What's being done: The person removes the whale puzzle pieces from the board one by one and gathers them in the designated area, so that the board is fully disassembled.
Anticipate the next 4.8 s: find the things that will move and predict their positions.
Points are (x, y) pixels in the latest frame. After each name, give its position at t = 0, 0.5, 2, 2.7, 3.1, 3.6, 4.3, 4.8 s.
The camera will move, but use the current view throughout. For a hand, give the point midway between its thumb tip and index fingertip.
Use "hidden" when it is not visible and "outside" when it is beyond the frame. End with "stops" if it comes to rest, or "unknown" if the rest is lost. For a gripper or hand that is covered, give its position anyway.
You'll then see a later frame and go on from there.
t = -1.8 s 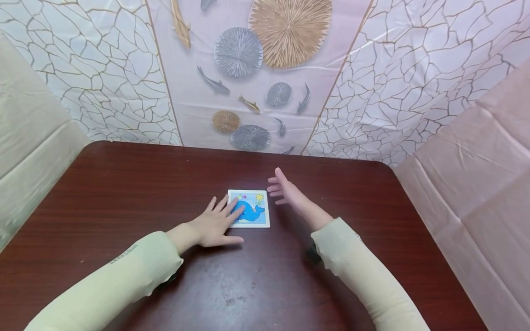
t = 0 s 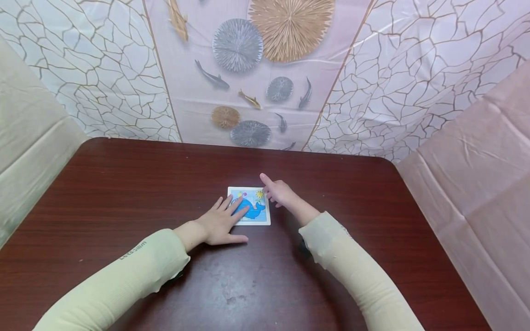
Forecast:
puzzle piece with yellow sun: (259, 194) (259, 194) (259, 193) (258, 194) (258, 194) (264, 190) (289, 187) (307, 188)
right hand: (268, 183) (267, 183) (267, 187) (265, 189) (265, 191) (271, 187) (297, 183) (315, 184)

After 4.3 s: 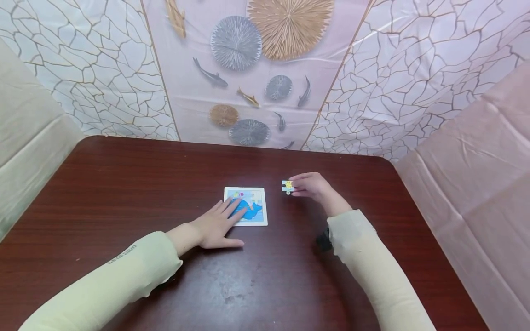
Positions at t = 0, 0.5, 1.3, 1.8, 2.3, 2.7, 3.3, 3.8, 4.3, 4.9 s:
puzzle piece with yellow sun: (287, 186) (306, 187) (316, 197) stops
right hand: (296, 182) (313, 183) (323, 192) (323, 194) (319, 188) (294, 182) (267, 183) (260, 187) (257, 187) (256, 190)

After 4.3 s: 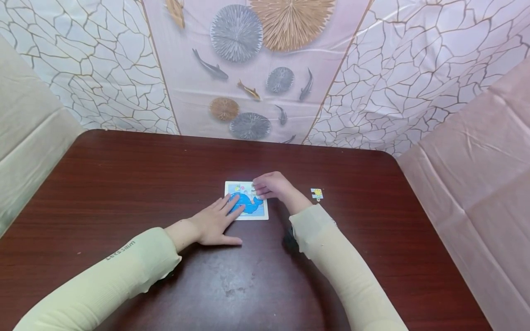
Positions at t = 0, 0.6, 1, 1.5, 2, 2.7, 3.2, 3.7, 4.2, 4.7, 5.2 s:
puzzle piece with purple spot: (245, 188) (246, 188) (245, 187) (252, 185) (262, 185) (280, 183) (298, 184) (302, 190) stops
right hand: (258, 182) (257, 185) (256, 185) (263, 183) (271, 182) (290, 180) (308, 180) (313, 185) (313, 186) (306, 181) (278, 175)

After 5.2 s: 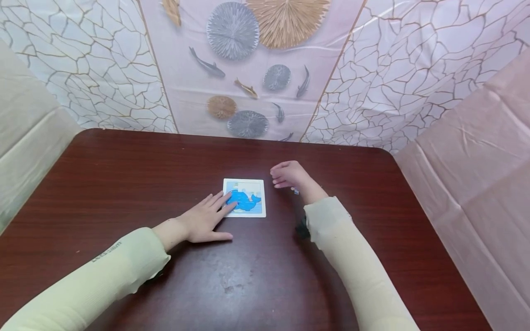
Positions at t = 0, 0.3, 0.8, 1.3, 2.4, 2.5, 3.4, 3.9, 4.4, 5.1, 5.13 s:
light blue corner puzzle piece: (232, 186) (232, 186) (232, 186) (232, 186) (230, 185) (231, 184) (236, 180) (246, 179) (259, 179) (278, 181) (278, 181)
right hand: (276, 173) (259, 175) (246, 178) (243, 179) (241, 181) (241, 181) (245, 178) (255, 175) (268, 175) (286, 177) (287, 177)

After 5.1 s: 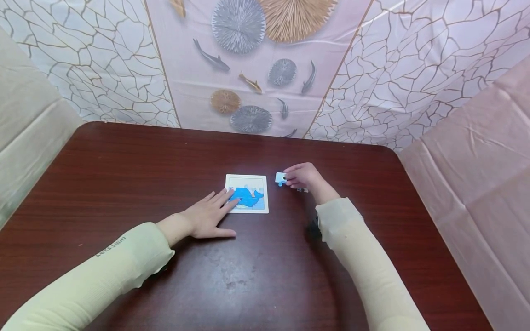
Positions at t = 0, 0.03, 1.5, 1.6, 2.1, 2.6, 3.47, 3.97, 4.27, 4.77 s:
right hand: (290, 174) (290, 174) (286, 177) (283, 178) (269, 180) (266, 182) (264, 183) stops

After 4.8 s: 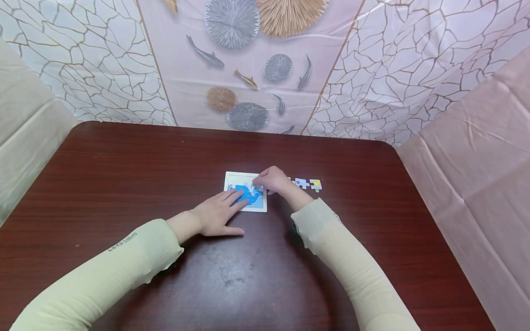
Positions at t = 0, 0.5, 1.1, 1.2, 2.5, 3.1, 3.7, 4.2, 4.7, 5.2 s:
puzzle piece with blue whale tail: (258, 191) (257, 190) (261, 186) (263, 186) (299, 184) (311, 190) (320, 197) stops
right hand: (260, 184) (261, 186) (266, 181) (267, 181) (304, 180) (317, 184) (326, 192) (326, 193) (325, 190) (305, 177)

